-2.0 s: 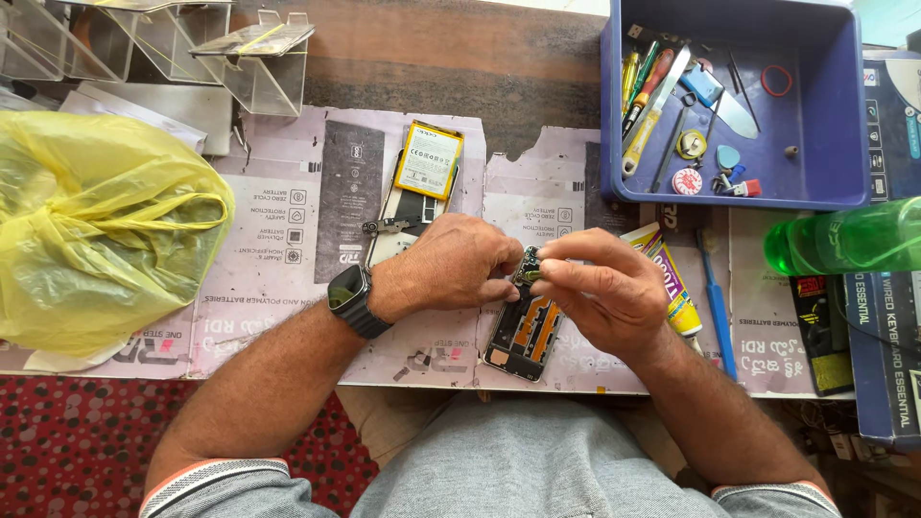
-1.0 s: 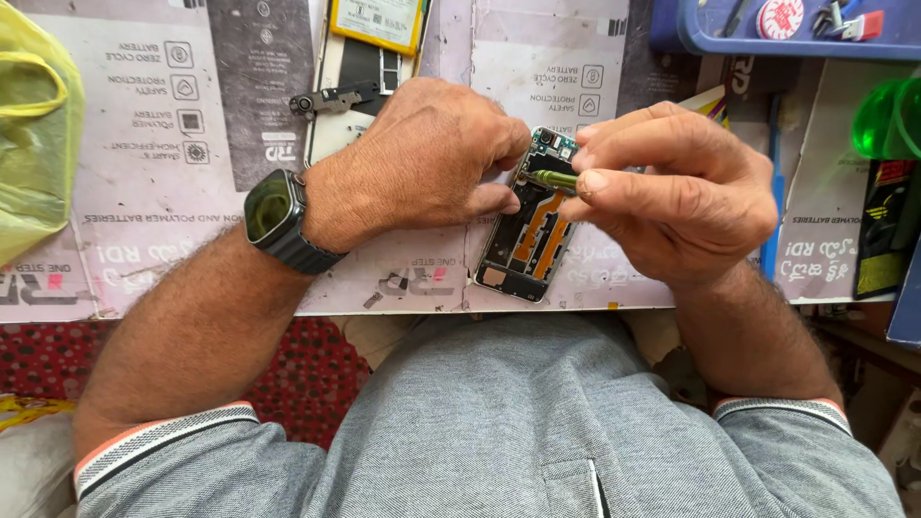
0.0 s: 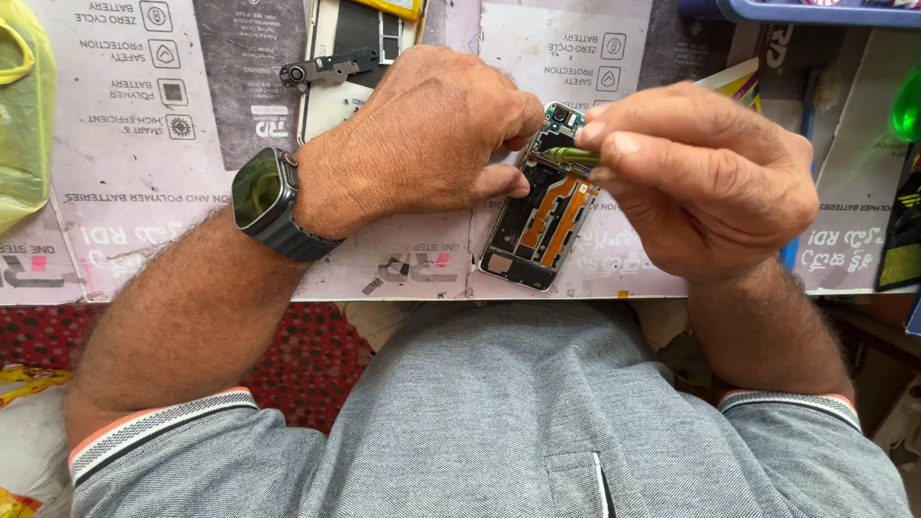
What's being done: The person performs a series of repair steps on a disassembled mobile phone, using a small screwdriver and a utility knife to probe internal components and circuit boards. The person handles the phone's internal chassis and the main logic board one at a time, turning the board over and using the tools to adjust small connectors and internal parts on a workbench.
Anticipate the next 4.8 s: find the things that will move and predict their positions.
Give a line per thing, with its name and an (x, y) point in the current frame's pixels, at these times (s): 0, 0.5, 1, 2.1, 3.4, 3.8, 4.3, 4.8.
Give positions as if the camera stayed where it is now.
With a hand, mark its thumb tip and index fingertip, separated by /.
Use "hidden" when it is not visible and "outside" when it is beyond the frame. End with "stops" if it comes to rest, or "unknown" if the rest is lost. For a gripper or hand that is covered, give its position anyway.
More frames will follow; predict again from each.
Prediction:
small yellow-green screwdriver: (573, 155) (577, 155) (576, 155) (577, 157) (595, 150) (604, 144) (686, 126) (698, 160)
phone chassis with orange flex cables: (541, 204) (542, 200) (542, 198) (542, 203) (542, 207) (543, 209) (539, 227) (539, 227)
left hand: (522, 184)/(509, 146) (522, 184)/(506, 148) (521, 184)/(505, 148) (520, 188)/(498, 152) (520, 190)/(503, 154) (530, 172)/(524, 137) (385, 99)/(363, 96) (368, 119)/(353, 105)
right hand: (585, 177)/(609, 151) (590, 173)/(611, 144) (579, 180)/(607, 156) (581, 180)/(607, 144) (616, 158)/(647, 125) (618, 148)/(669, 112) (717, 131)/(799, 83) (717, 170)/(808, 128)

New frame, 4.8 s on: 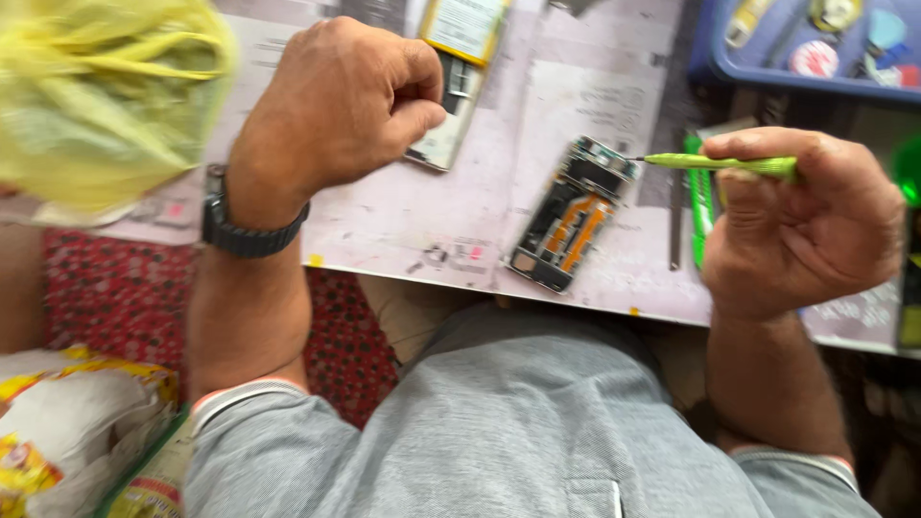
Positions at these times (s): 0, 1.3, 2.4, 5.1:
small yellow-green screwdriver: (717, 163) (726, 117) (707, 94) (692, 212)
phone chassis with orange flex cables: (574, 214) (574, 174) (578, 169) hidden
left hand: (441, 111)/(429, 100) (559, 155)/(605, 79) (558, 164)/(587, 92) unknown
right hand: (733, 172)/(810, 137) (682, 238)/(705, 228) (680, 259)/(720, 217) (725, 263)/(788, 244)

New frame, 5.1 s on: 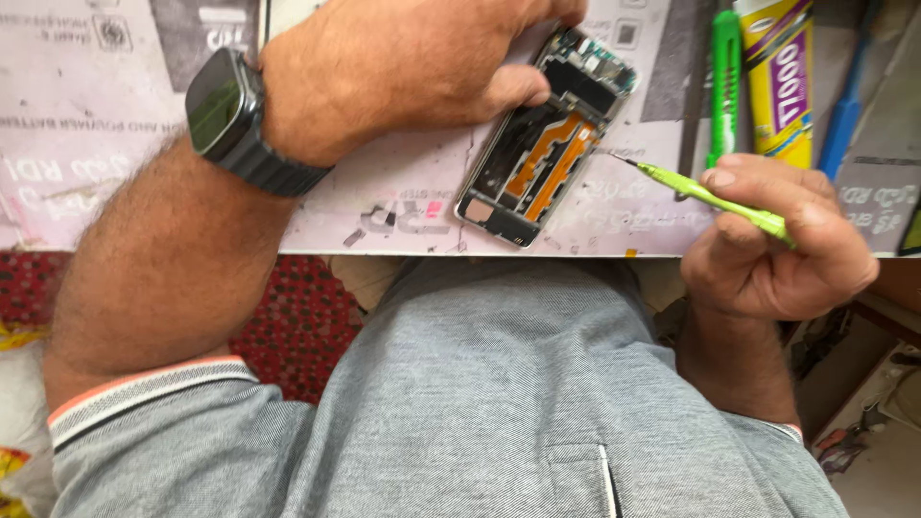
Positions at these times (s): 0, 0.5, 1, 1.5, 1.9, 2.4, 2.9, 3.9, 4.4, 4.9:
small yellow-green screwdriver: (708, 197) (698, 175) (723, 172) (825, 6) stops
green utility knife: (724, 89) (724, 89) (724, 89) (724, 89) (714, 98) (740, 130) (680, 147) (716, 185) (724, 172) (748, 138)
right hand: (719, 226)/(795, 204) (666, 222)/(730, 234) (646, 226)/(690, 242) (652, 218)/(712, 175) (699, 136)/(733, 95) (723, 153)/(772, 78) (684, 161)/(710, 105) (681, 133)/(704, 108) (690, 130)/(697, 104) (737, 104)/(706, 91)

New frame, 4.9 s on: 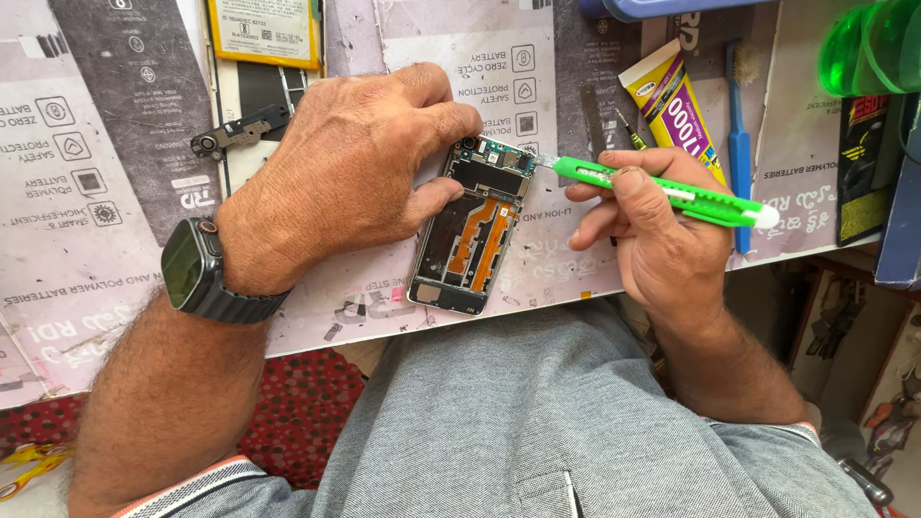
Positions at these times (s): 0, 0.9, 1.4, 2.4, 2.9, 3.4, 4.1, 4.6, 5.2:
green utility knife: (662, 193) (665, 181) (661, 188) (644, 217) (645, 208) (643, 215) (631, 247) (629, 243) (622, 251)
left hand: (455, 189)/(470, 130) (452, 190)/(481, 133) (435, 180)/(473, 140) (462, 194)/(478, 138) stops
right hand: (637, 175)/(613, 163) (648, 162)/(614, 158) (650, 165)/(617, 167) (613, 197)/(606, 185) (611, 192)/(599, 181) (608, 198)/(597, 187) (589, 222)/(609, 201) (587, 216)/(602, 198) (575, 224)/(598, 203)

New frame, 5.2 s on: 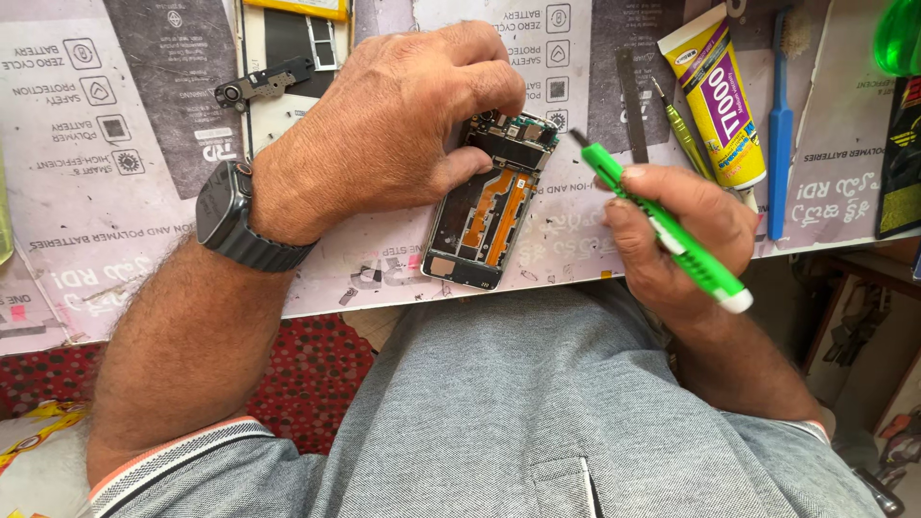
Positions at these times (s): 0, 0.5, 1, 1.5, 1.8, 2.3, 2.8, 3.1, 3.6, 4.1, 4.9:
green utility knife: (663, 224) (621, 215) (598, 199) (592, 219) stops
left hand: (488, 158)/(512, 109) (493, 157)/(521, 109) (489, 162)/(516, 113) (491, 160)/(516, 110) (480, 167)/(509, 106) (467, 177)/(517, 99) (470, 176)/(509, 106) (462, 184)/(495, 102) (462, 180)/(487, 103) (464, 184)/(488, 110) (462, 184)/(488, 116)
right hand: (611, 198)/(638, 175) (589, 189)/(600, 169) (592, 175)/(596, 148) (557, 152)/(564, 108) (553, 151)/(561, 122) (546, 142)/(549, 116) (546, 150)/(547, 121) stops

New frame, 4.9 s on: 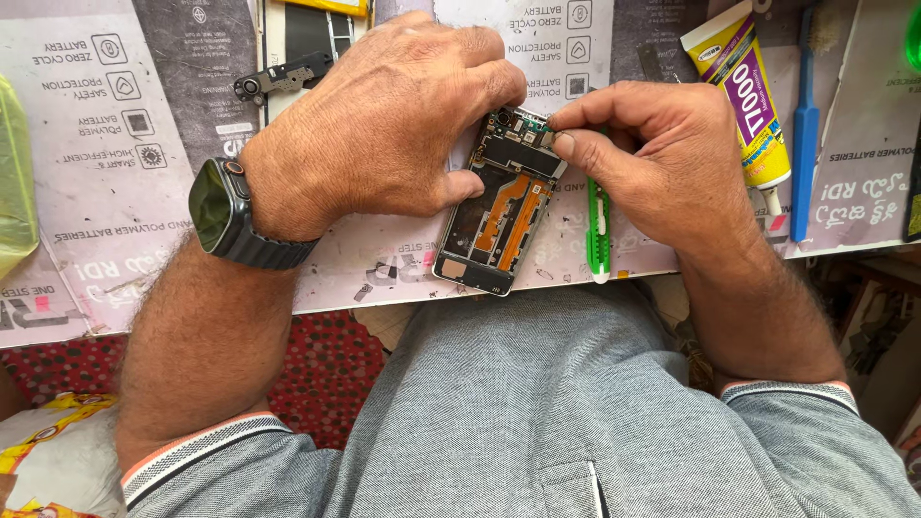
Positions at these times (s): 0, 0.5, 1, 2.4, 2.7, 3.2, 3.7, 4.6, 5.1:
phone chassis with orange flex cables: (498, 206) (501, 205) (498, 204) (512, 210) (536, 212) (529, 196) (505, 211) (490, 214) (513, 215)
phone main logic board: (522, 144) (523, 143) (522, 145) (534, 149) (556, 152) (543, 145) (540, 155) stops
left hand: (475, 179)/(501, 110) (483, 171)/(512, 100) (484, 171)/(523, 108) (493, 176)/(533, 110) (503, 180)/(553, 110) (477, 202)/(508, 115) (492, 185)/(549, 123) (512, 153)/(520, 150) (514, 186)/(528, 112)
right hand: (563, 142)/(559, 122) (565, 145)/(561, 124) (566, 138)/(558, 121) (571, 136)/(566, 121) (592, 151)/(591, 131) (579, 230)/(598, 192) (584, 200)/(599, 175) (528, 293)/(515, 258) (565, 245)/(562, 215)

